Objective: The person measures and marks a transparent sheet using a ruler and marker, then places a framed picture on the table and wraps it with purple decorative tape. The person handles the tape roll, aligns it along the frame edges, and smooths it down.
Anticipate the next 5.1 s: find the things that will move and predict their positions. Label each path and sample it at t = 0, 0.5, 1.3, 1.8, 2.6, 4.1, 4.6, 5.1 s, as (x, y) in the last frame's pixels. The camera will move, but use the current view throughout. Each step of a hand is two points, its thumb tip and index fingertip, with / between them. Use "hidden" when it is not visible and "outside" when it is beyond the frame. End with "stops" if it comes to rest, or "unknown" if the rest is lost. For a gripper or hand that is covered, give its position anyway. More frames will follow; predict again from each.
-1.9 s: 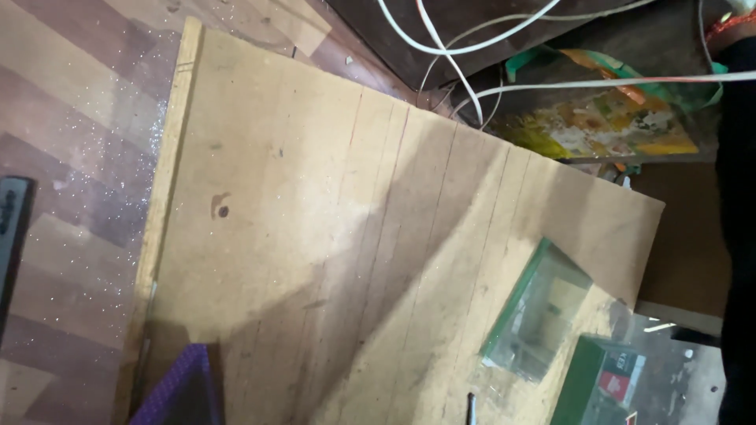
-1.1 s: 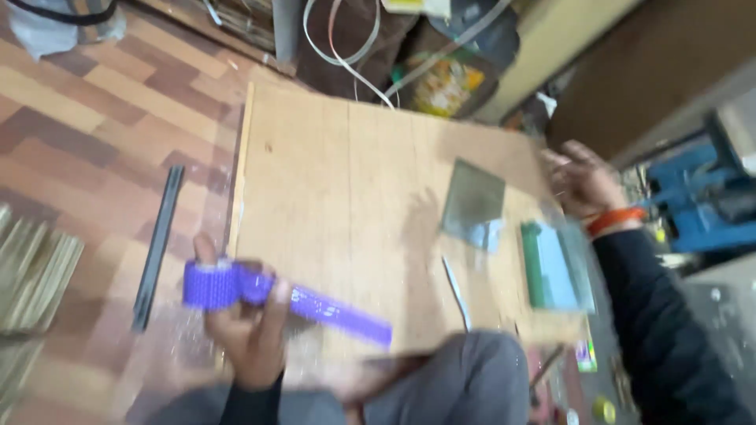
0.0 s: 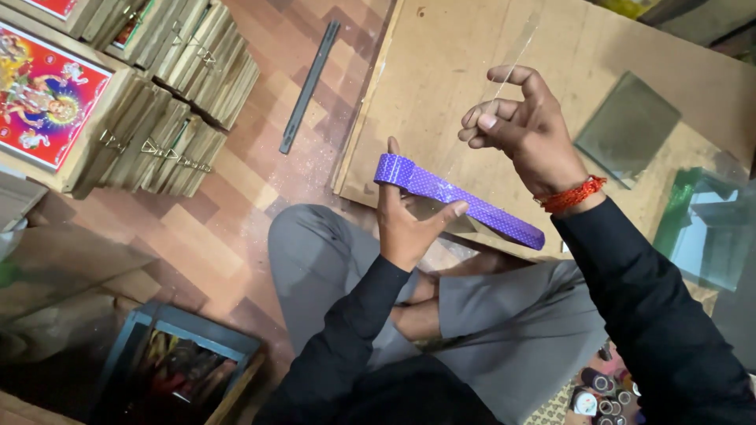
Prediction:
purple decorative tape roll: (395, 170) (395, 171) (387, 172) (384, 173) (384, 176) (384, 174) (398, 143) (396, 155)
picture frame with purple taped edges: (487, 221) (491, 220) (492, 215) (489, 218) (490, 223) (489, 223) (495, 202) (491, 200)
left hand: (463, 204)/(389, 141) (466, 204)/(387, 141) (466, 196)/(375, 145) (462, 203)/(375, 147) (462, 208)/(376, 151) (460, 207)/(375, 151) (458, 181)/(404, 128) (414, 163)/(408, 153)
right hand: (484, 118)/(492, 77) (507, 93)/(522, 49) (558, 115)/(569, 75) (542, 153)/(600, 104) (539, 151)/(593, 101) (559, 162)/(621, 119) (567, 195)/(563, 175) (523, 214)/(559, 194)

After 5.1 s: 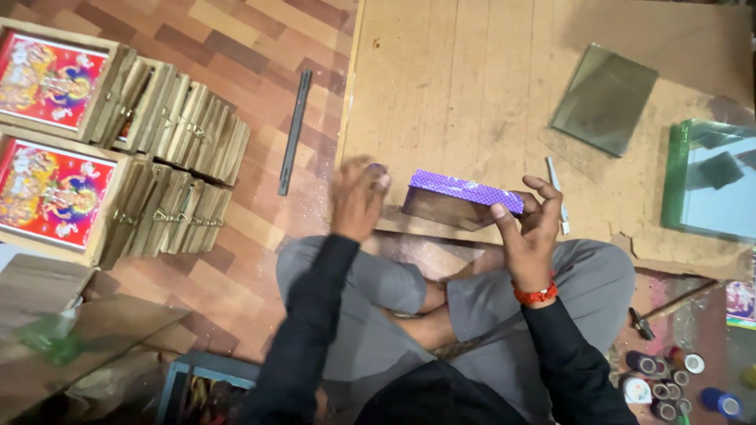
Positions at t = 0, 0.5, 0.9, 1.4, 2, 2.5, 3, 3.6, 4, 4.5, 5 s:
picture frame with purple taped edges: (464, 199) (460, 208) (471, 214) (474, 217) (450, 207) (447, 207) (450, 217) stops
left hand: (388, 180)/(384, 172) (396, 187)/(400, 176) (450, 217)/(458, 196) (447, 214)/(452, 199) (429, 211)/(434, 192) (438, 210)/(431, 188) (440, 220)/(435, 200) (436, 224)/(434, 203) (432, 227)/(434, 206) (433, 227)/(433, 205) (432, 219)/(430, 199)
right hand: (497, 206)/(528, 180) (492, 215)/(523, 193) (475, 222)/(477, 201) (498, 230)/(499, 209) (477, 215)/(477, 191) (472, 211)/(471, 196) (468, 221)/(475, 204) (470, 226)/(476, 212) (469, 216)/(453, 173) (474, 212)/(469, 193) (469, 230)/(461, 210)

